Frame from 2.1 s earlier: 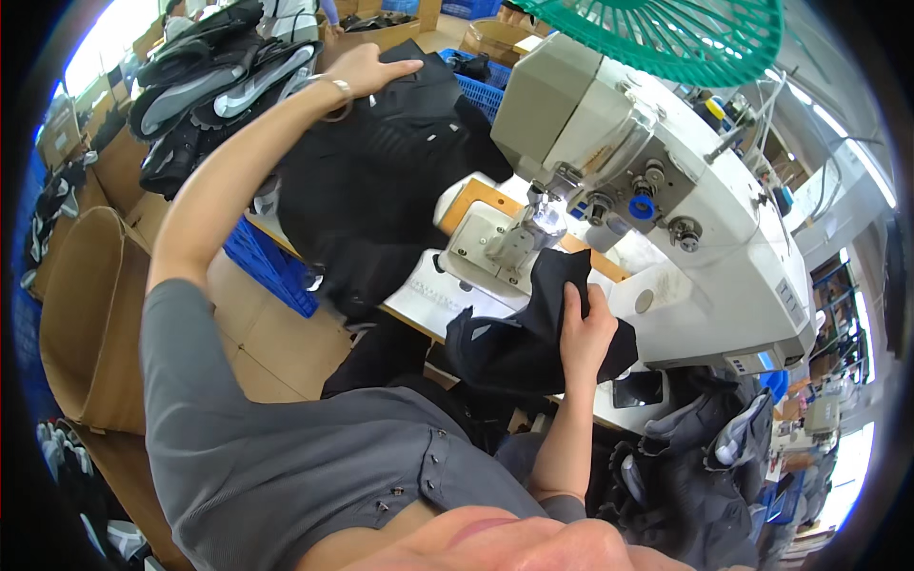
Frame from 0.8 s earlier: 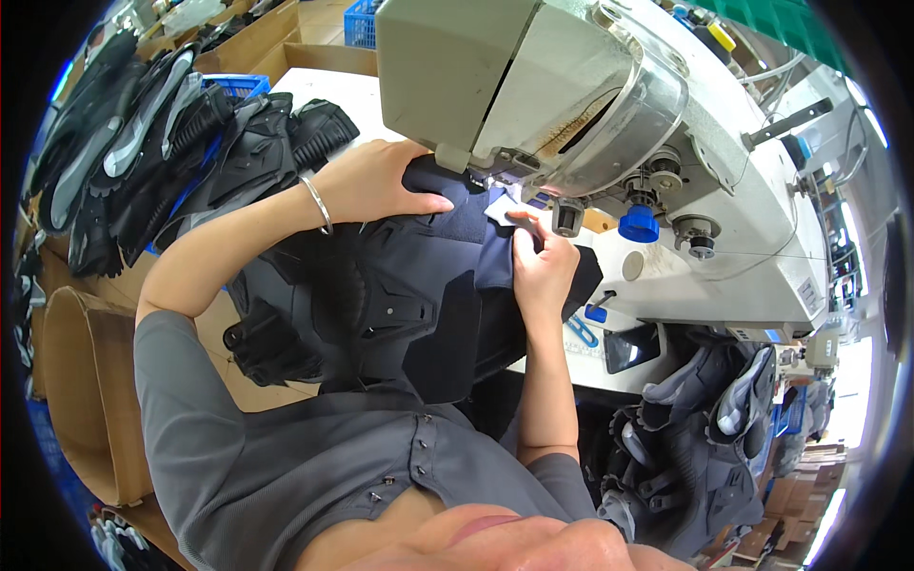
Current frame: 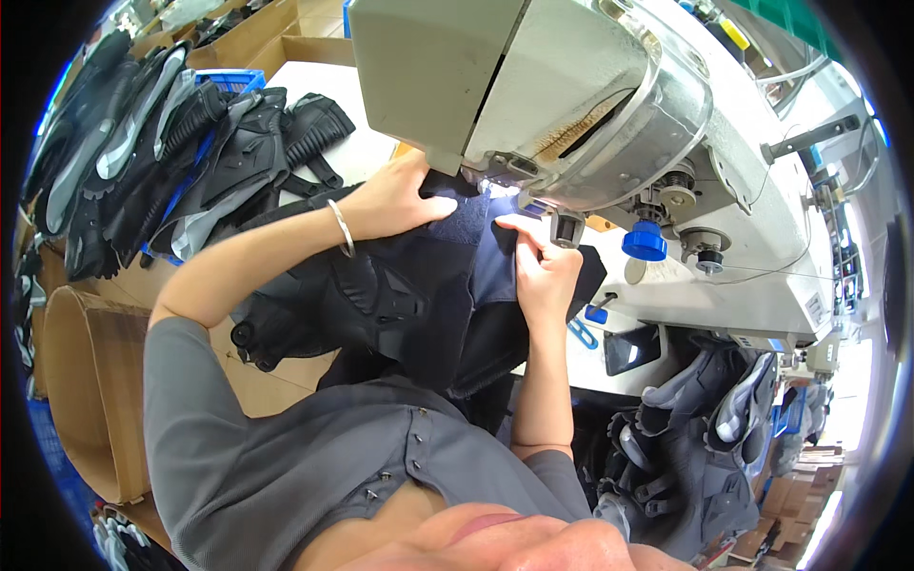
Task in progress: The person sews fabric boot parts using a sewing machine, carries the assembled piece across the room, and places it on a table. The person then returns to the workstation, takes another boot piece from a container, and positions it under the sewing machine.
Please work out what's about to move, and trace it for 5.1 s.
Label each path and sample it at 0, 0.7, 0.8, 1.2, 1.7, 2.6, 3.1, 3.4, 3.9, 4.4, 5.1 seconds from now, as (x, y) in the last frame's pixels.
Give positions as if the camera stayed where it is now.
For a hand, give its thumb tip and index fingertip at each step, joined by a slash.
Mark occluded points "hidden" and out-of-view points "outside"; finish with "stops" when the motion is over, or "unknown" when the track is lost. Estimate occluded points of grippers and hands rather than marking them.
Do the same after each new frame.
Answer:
black molded boot upper panel: (364, 285) (362, 294) (363, 295) (362, 292) (364, 291) (401, 280) (367, 287) (364, 290) stops
black fabric boot gusset with ribbed cuff: (503, 300) (495, 306) (496, 306) (495, 302) (496, 305) (514, 276) (498, 298) (498, 302) stops
left hand: (453, 206)/(456, 147) (471, 212)/(463, 148) (467, 212)/(458, 152) (469, 210)/(467, 154) (470, 210)/(469, 157) (497, 208)/(472, 169) (469, 203)/(473, 156) (467, 201)/(471, 158) (469, 199)/(474, 160) (460, 207)/(465, 154) (464, 207)/(470, 158)
right hand: (526, 231)/(510, 219) (513, 220)/(520, 237) (518, 224)/(517, 221) (525, 225)/(518, 203) (506, 232)/(521, 227) (543, 206)/(535, 189) (510, 212)/(515, 196) (503, 216)/(516, 213) (504, 216)/(510, 199) stops

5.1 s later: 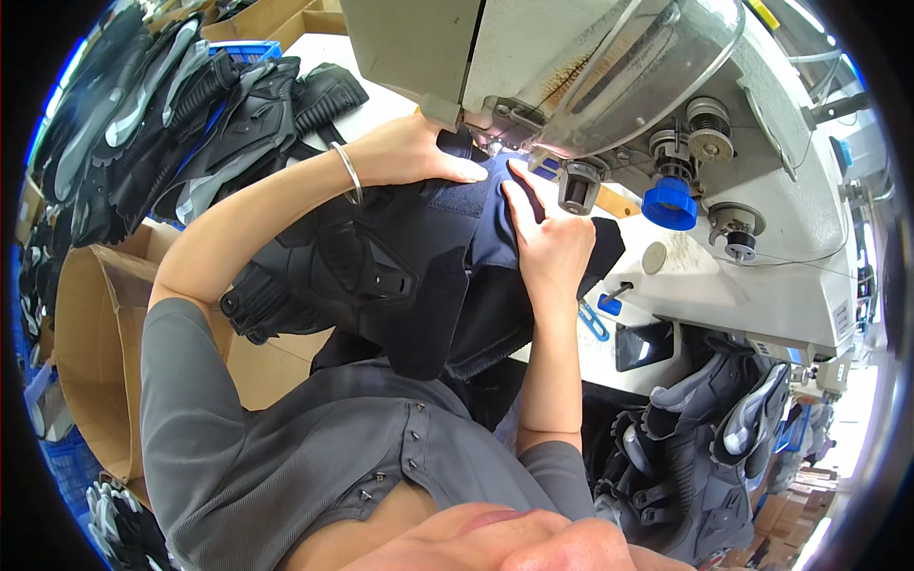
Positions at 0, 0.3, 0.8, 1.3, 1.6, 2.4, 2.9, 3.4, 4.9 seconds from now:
black molded boot upper panel: (357, 264) (356, 263) (356, 262) (357, 263) (358, 259) (363, 265) (359, 257) (348, 256) (320, 230)
black fabric boot gusset with ribbed cuff: (500, 285) (501, 284) (502, 280) (503, 279) (503, 279) (504, 278) (501, 272) (512, 266) (503, 277)
left hand: (473, 179)/(483, 129) (472, 180)/(482, 132) (474, 176)/(485, 128) (479, 174)/(491, 130) (479, 172)/(491, 132) (480, 167)/(488, 137) (454, 168)/(441, 119) (304, 175)/(268, 199) (392, 307)/(413, 282)

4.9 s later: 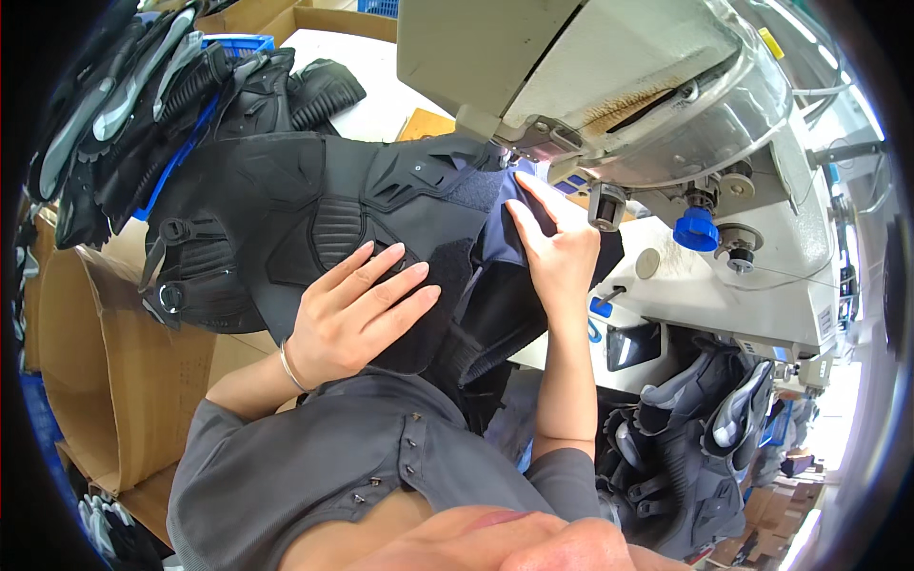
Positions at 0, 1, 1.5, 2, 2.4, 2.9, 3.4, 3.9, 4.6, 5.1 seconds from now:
black molded boot upper panel: (328, 236) (336, 224) (316, 189) (356, 101) (324, 159) (210, 119) (341, 149) (325, 157) (330, 191) (332, 191)
black fabric boot gusset with ribbed cuff: (507, 283) (505, 279) (514, 272) (494, 276) (487, 278) (490, 280) (489, 276) (481, 281) (493, 293) (504, 286)
left hand: (403, 315)/(425, 289) (390, 296)/(413, 242) (397, 307)/(429, 266) (364, 237)/(404, 192) (273, 169)/(298, 124) (307, 175)/(355, 121) (320, 221)/(363, 189) (365, 250)/(395, 220) (376, 273)/(402, 240) (389, 276)/(409, 247)
right hand: (518, 212)/(530, 189) (520, 202)/(530, 178) (521, 199)/(531, 171) (514, 200)/(526, 177) (517, 195)/(527, 171) (515, 187)/(526, 162) (509, 193)/(529, 207) (510, 208)/(527, 189) (519, 205)/(532, 184) (523, 203)/(536, 179)

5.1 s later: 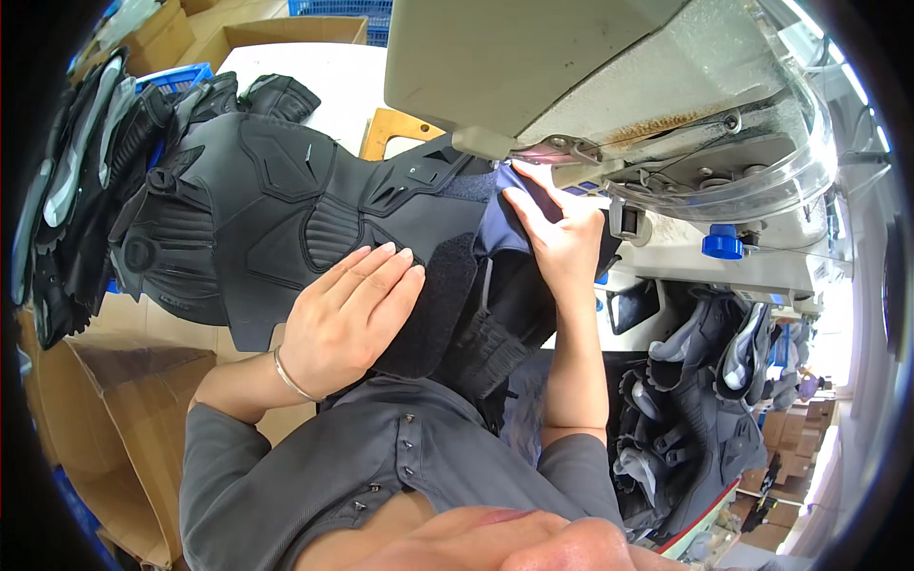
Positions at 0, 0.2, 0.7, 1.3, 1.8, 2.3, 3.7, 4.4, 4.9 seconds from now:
black molded boot upper panel: (314, 228) (316, 231) (320, 237) (328, 236) stops
black fabric boot gusset with ribbed cuff: (510, 285) (512, 287) (519, 283) (522, 277) (523, 279) (527, 274) (534, 268) (542, 263) (524, 236)
right hand: (514, 198)/(524, 170) (513, 196)/(521, 169) (518, 191)/(528, 166) (519, 192)/(521, 175) (508, 213)/(513, 196) (506, 209)/(525, 195) (507, 203)/(526, 186) (542, 200)/(545, 182) (522, 286)/(557, 270)

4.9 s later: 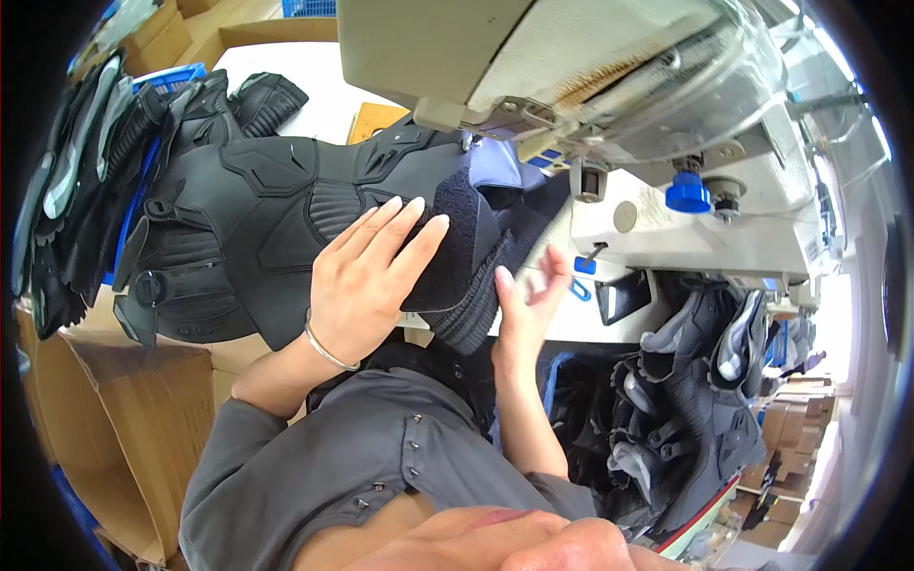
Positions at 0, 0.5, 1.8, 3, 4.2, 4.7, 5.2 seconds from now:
black molded boot upper panel: (307, 221) (299, 223) (301, 208) (298, 207) (261, 179) (307, 190) (300, 188)
black fabric boot gusset with ribbed cuff: (503, 221) (492, 199) (500, 235) (516, 226) (491, 221) (510, 211) (515, 209)
left hand: (404, 265)/(436, 220) (404, 263)/(432, 218) (400, 262)/(435, 220) (423, 268)/(444, 230) (406, 174)/(404, 160) (423, 252)/(457, 212) (432, 248)/(455, 213)
right hand: (501, 270)/(538, 255) (462, 238)/(417, 215) (470, 269)/(455, 243) (503, 266)/(462, 245) (491, 240)/(485, 213) (471, 246)/(461, 222) (472, 244)/(452, 229)

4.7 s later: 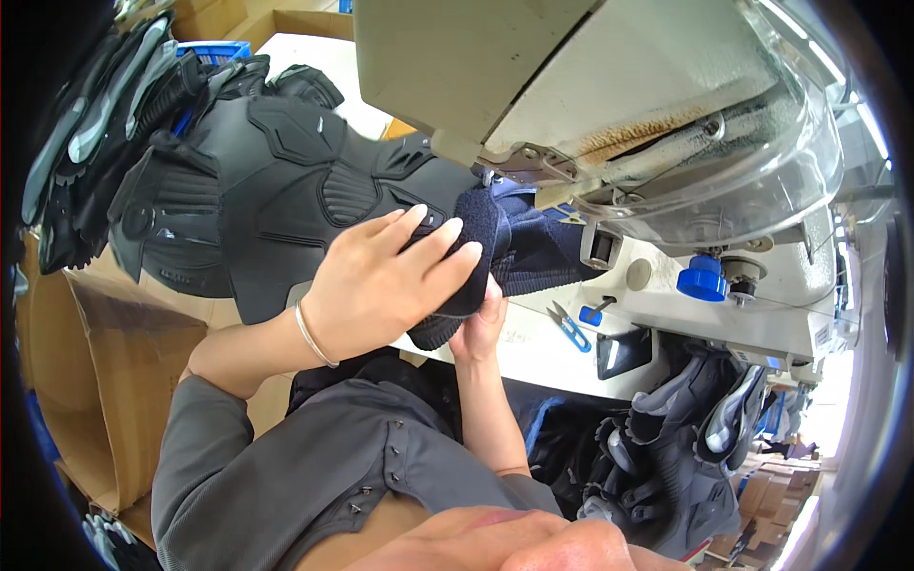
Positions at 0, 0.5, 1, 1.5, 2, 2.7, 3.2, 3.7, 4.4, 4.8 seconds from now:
black molded boot upper panel: (323, 194) (317, 190) (315, 168) (325, 165) (323, 171) (323, 157) (324, 154) (331, 162) (284, 205) (223, 297)
black fabric boot gusset with ribbed cuff: (526, 250) (530, 248) (526, 252) (518, 258) (508, 263) (515, 260) (522, 259) (517, 259) (391, 294) (369, 427)
left hand: (428, 279)/(469, 245) (438, 276)/(467, 245) (433, 261)/(461, 236) (424, 243)/(455, 216) (420, 243)/(460, 216) (425, 253)/(458, 224) (433, 251)/(465, 220) (425, 250)/(460, 220) (272, 219)/(297, 191) (263, 419)/(262, 427)
right hand: (479, 278)/(475, 252) (481, 276)/(464, 258) (473, 271)/(453, 257) (451, 265)/(439, 250) (430, 261)/(425, 242) (435, 279)/(435, 251) (443, 277)/(439, 252) (440, 272)/(435, 251) (355, 335)/(335, 289) (495, 342)/(475, 318)

